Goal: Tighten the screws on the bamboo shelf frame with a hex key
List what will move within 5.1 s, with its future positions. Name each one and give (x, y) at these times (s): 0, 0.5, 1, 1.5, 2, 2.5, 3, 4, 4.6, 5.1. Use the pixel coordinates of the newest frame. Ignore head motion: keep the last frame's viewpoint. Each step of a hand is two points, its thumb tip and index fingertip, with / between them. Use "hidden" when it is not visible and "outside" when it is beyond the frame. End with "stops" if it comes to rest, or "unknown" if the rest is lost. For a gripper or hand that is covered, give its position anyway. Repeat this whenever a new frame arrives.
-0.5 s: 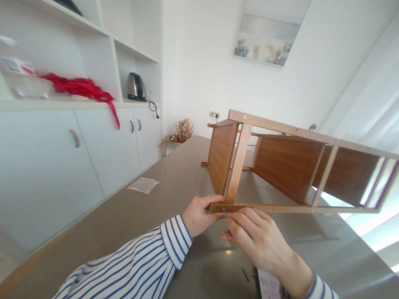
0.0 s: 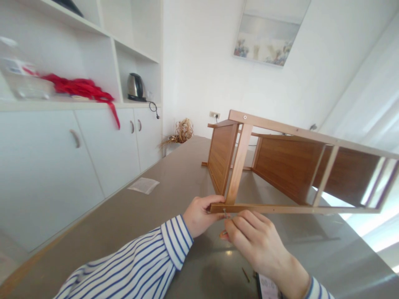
bamboo shelf frame: (290, 167) (289, 168) (290, 169) (290, 168) (290, 170) (290, 168) (291, 168) (285, 170) (279, 176) (274, 175)
metal hex key: (226, 227) (225, 225) (225, 226) (225, 224) (226, 227) (226, 225) (227, 224) (271, 245) (288, 240) (283, 240)
left hand: (228, 217)/(228, 205) (228, 218)/(226, 210) (226, 218)/(226, 209) (227, 217)/(225, 208) (227, 219)/(225, 211) (228, 219)/(226, 210) (229, 218)/(226, 212) (217, 203)/(214, 197) (208, 200)/(206, 197) (202, 197)/(201, 196)
right hand: (224, 235)/(225, 229) (225, 240)/(226, 236) (224, 243)/(231, 248) (223, 242)/(225, 243) (227, 245)/(228, 250) (225, 244)/(226, 249) (224, 243)/(226, 248) (274, 261)/(273, 267) (293, 250)/(288, 250) (290, 252)/(284, 255)

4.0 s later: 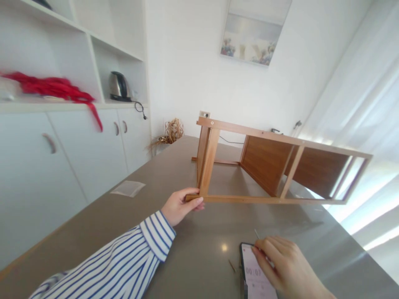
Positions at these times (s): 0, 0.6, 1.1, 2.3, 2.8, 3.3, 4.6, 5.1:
bamboo shelf frame: (268, 164) (262, 170) (258, 169) (253, 170) (240, 170) (242, 169) (232, 165) (233, 165)
metal hex key: (257, 236) (275, 230) (271, 231) stops
left hand: (204, 200)/(201, 194) (196, 199)/(194, 196) (190, 196)/(190, 195) (186, 187)/(180, 188) unknown
right hand: (258, 250)/(258, 256) (278, 238)/(273, 239) (276, 241)/(271, 245) (299, 213)/(300, 207) (307, 208)/(311, 205) (308, 211)/(310, 210) (301, 217)/(305, 224) (301, 218)/(307, 225)

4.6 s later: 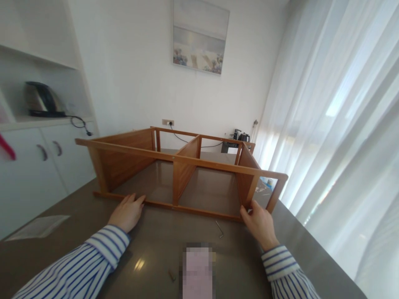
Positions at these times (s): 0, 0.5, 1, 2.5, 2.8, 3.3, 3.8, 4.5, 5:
bamboo shelf frame: (186, 172) (185, 172) (185, 172) (188, 172) (188, 172) (188, 172) (189, 155) stops
small metal screw: (171, 276) (171, 276) (171, 276) (208, 225) (221, 212) (244, 196) (249, 191) (263, 179) (261, 173)
left hand: (142, 203)/(144, 197) (159, 209)/(158, 202) (176, 259)/(179, 252) (210, 229)/(207, 234) (224, 215)/(216, 214) (261, 178)/(261, 160) (259, 179)/(262, 168) (260, 178)/(265, 167) (261, 178)/(265, 169)
right hand: (244, 207)/(249, 213) (244, 209)/(249, 213) (248, 203)/(256, 199) (218, 229)/(210, 219) (227, 218)/(220, 213) (250, 202)/(245, 198) (254, 199)/(250, 194) (268, 189)/(265, 183) (265, 179)/(262, 175)

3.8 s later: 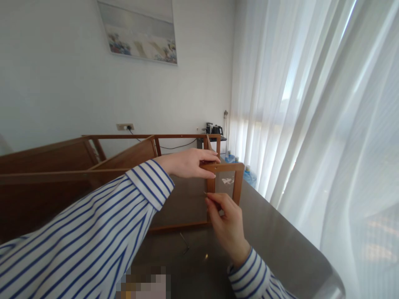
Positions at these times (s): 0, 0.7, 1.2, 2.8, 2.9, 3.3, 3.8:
small metal screw: (206, 194) (220, 176) (217, 169) stops
right hand: (211, 202)/(207, 198) (225, 186)/(222, 180) (220, 175)/(218, 171) (222, 172)/(217, 169) (222, 173)/(216, 169) (221, 172)/(217, 169) (224, 197)/(222, 195)

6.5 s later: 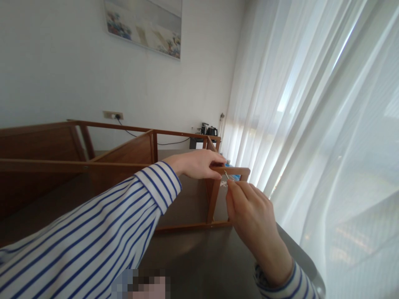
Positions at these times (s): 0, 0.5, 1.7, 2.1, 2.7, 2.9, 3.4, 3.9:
bamboo shelf frame: hidden (127, 161) (138, 151) (139, 153) (138, 153) (137, 153) stops
right hand: (233, 191)/(227, 189) (233, 188)/(228, 192) (231, 189)/(228, 194) (233, 188)/(228, 189) (233, 186)/(229, 190) (233, 183)/(228, 180) (230, 189)/(223, 177) (228, 190)/(225, 181)

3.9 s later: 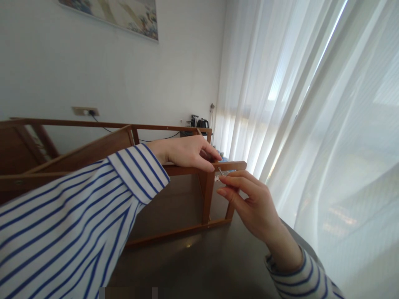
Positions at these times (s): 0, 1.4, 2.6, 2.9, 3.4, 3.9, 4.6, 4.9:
bamboo shelf frame: (90, 154) (88, 155) (86, 155) stops
right hand: (222, 192)/(218, 181) (237, 192)/(226, 182) (225, 191)/(218, 183) (226, 184)/(224, 179) (231, 180)/(228, 178) (236, 194)/(225, 180) (222, 189)/(219, 178) (226, 190)/(219, 183)

